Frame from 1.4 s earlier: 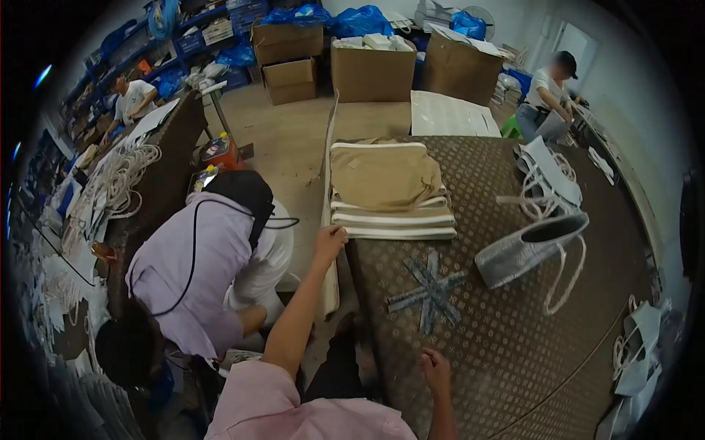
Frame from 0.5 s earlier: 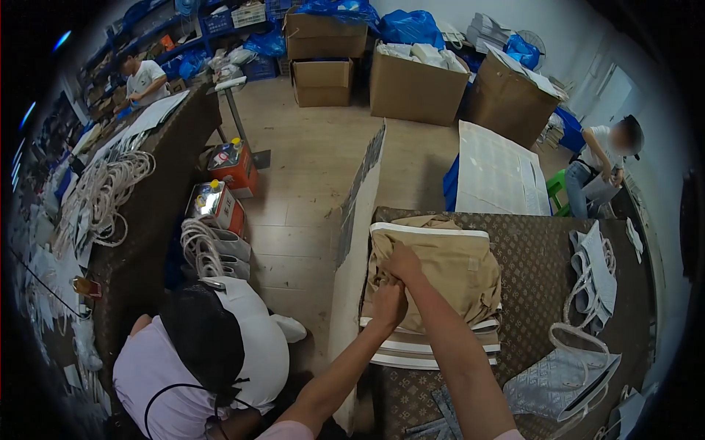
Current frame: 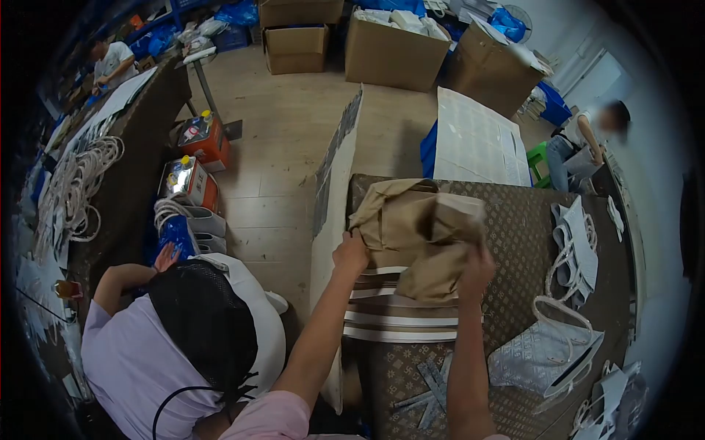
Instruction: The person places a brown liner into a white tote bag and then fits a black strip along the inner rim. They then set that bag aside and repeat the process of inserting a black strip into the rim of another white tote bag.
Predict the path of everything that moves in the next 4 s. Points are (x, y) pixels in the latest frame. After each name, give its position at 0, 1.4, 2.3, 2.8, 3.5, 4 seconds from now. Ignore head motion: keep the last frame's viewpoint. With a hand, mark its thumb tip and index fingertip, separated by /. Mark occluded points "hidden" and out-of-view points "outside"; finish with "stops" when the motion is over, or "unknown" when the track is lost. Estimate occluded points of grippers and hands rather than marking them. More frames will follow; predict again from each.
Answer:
brown liner with white trim: (421, 236) outside outside outside outside outside
left hand: (362, 249)/(354, 238) outside unknown

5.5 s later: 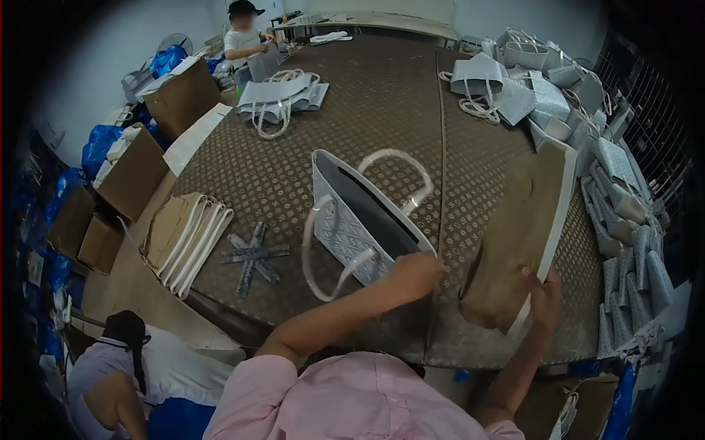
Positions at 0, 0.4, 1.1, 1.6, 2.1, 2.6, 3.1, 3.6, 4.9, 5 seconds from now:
brown liner with white trim: (520, 236) (521, 142) (450, 172) (412, 202) (385, 237) (343, 247) (389, 238) (373, 235) (325, 232) (326, 236)
white tote bag: (366, 222) (418, 261) (392, 270) (391, 269) (388, 300) (353, 288) (325, 336) (325, 336) (324, 247) (324, 245)
left hand: (437, 272)/(427, 268) (425, 285)/(412, 252) (397, 248)/(378, 240) (392, 265)/(385, 250) (385, 305)/(373, 298) (328, 253)/(301, 233) (358, 260)/(353, 257) (452, 290)/(442, 275) (311, 237)/(300, 220) (309, 241)/(301, 222)
right hand: (529, 269)/(532, 257) (589, 189)/(589, 165) (510, 217)/(504, 203) (453, 220)/(446, 209) (433, 227)/(414, 213) (413, 247)/(399, 232) (424, 232)/(413, 216) (397, 234)/(388, 224) (327, 239)/(327, 219) (336, 238)/(331, 225)

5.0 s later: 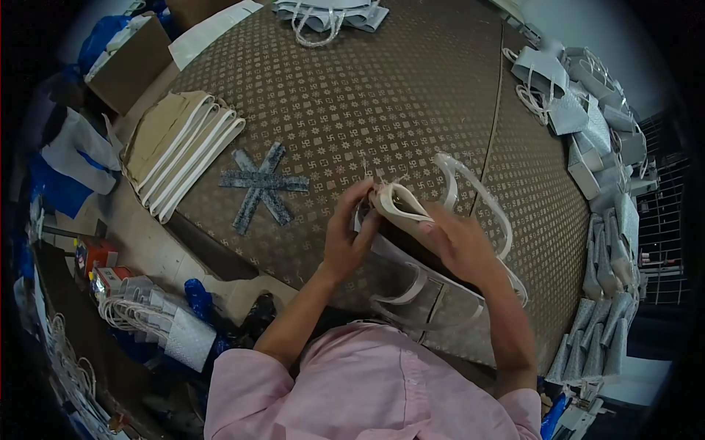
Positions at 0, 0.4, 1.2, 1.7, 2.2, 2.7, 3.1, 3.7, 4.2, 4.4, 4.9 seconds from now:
brown liner with white trim: (412, 222) (422, 225) (408, 226) (404, 231) (402, 255) (399, 304) (471, 305) (470, 302) (469, 301) (462, 297) (425, 281)
white tote bag: (427, 249) (424, 217) (422, 210) (425, 210) (437, 239) (446, 315) (454, 322) (462, 332) (463, 320) (444, 310) (428, 277)
left hand: (376, 212)/(371, 184) (378, 203)/(378, 179) (378, 220)/(373, 189) (380, 229)/(377, 195) (373, 260)/(372, 227) (362, 309)/(357, 283) (360, 300)/(356, 282) (364, 304)/(361, 284) (362, 301)/(360, 285) (352, 298)/(343, 304) (349, 287)/(336, 283)
right hand: (425, 230)/(422, 209) (431, 239)/(419, 218) (427, 234)/(412, 216) (422, 237)/(410, 217) (415, 266)/(406, 242) (405, 300)/(399, 287) (398, 297)/(398, 289) (395, 299)/(391, 291) (395, 296)/(393, 289) (385, 293)/(380, 285) (402, 298)/(430, 258)

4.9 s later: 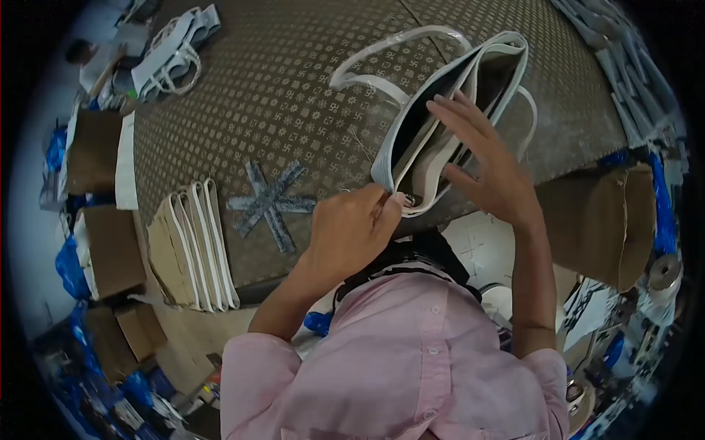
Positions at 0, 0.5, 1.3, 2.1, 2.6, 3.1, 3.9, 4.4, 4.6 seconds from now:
brown liner with white trim: (449, 134) (466, 116) (459, 106) (460, 102) (455, 104) (464, 98) (457, 94) (443, 105) (443, 105)
white tote bag: (446, 126) (455, 122) (455, 114) (459, 111) (455, 112) (460, 114) (464, 110) (450, 116) (449, 116)
left hand: (393, 205)/(380, 212) (390, 211)/(405, 201) (402, 211)/(418, 182) (410, 215)/(409, 200) (409, 215)/(412, 195) (413, 222)/(408, 213) (467, 240)/(457, 208) (428, 231)/(445, 200) (423, 227)/(442, 196)
right hand: (448, 169)/(432, 110) (461, 174)/(445, 122) (466, 110)/(471, 104) (449, 132)/(451, 132) (460, 128)/(452, 126) (447, 123)/(442, 115) (488, 108)/(487, 98) (453, 228)/(464, 199) (453, 232)/(465, 207)

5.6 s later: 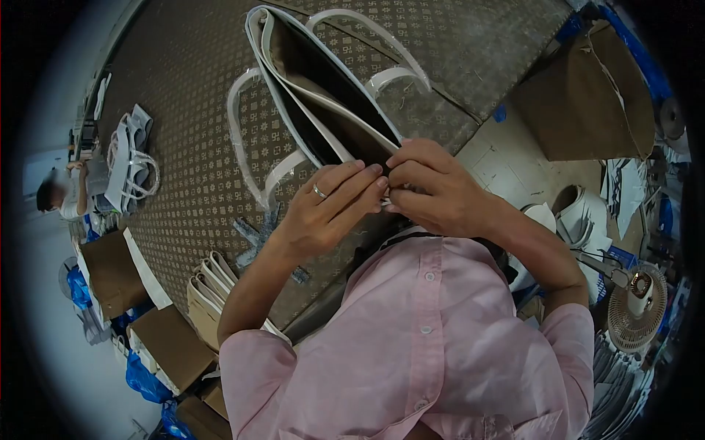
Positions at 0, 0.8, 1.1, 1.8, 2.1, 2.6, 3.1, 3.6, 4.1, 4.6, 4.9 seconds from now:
brown liner with white trim: (322, 101) (314, 105) (314, 104) (323, 102) (317, 102) (340, 78) (332, 64) (319, 127) (322, 117) (377, 121) (337, 109)
white tote bag: (326, 106) (313, 106) (312, 105) (336, 105) (333, 95) (340, 59) (336, 75) (349, 125) (364, 142) (375, 122) (363, 116)
left hand: (375, 203)/(380, 183) (360, 197)/(377, 168) (358, 199)/(374, 176) (415, 200)/(412, 179) (421, 180)/(410, 166) (502, 117)/(481, 109) (236, 60)/(240, 53) (258, 129)/(249, 114) (320, 145)/(267, 133) (336, 151)/(263, 116) (305, 123)/(265, 99)
right hand: (397, 208)/(408, 199) (390, 198)/(390, 181) (408, 205)/(407, 182) (443, 169)/(433, 156) (434, 172)/(422, 150) (459, 81)/(423, 41) (451, 60)/(409, 29) (372, 133)/(337, 117) (358, 112)/(314, 104) (370, 92)/(331, 80) (333, 96)/(329, 80)

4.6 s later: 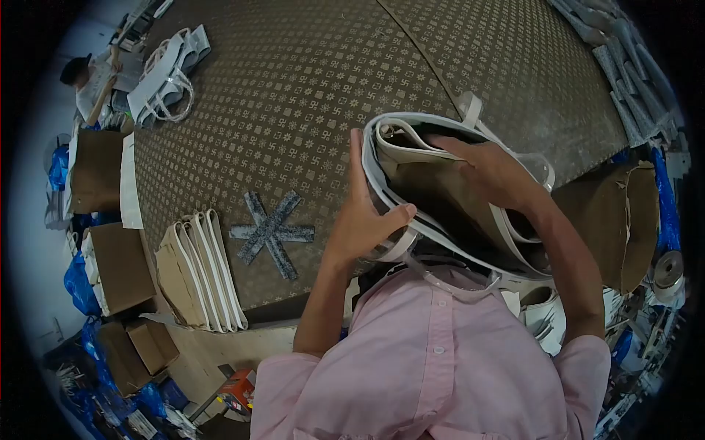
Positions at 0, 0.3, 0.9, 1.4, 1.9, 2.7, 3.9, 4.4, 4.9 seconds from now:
brown liner with white trim: (446, 192) (420, 164) (401, 160) (390, 153) (385, 158) (375, 187) (388, 192) (388, 198) (384, 200)
white tote bag: (452, 200) (444, 189) (435, 187) (429, 174) (430, 167) (446, 206) (438, 212) (438, 212) (443, 216)
left hand: (411, 209)/(355, 133) (396, 168)/(364, 116) (363, 144)/(366, 123) (363, 149)/(362, 131) (364, 155)/(360, 137) (353, 178)/(356, 167) (351, 177)/(353, 163) (353, 179)/(355, 167) (356, 181)/(358, 169)
right hand: (458, 171)/(431, 138) (427, 156)/(432, 139) (413, 162)/(407, 145) (405, 157)/(397, 141) (402, 160)/(395, 144) (395, 194)/(393, 182) (391, 206)/(389, 175) (384, 178)/(391, 171) (382, 184)/(388, 178)

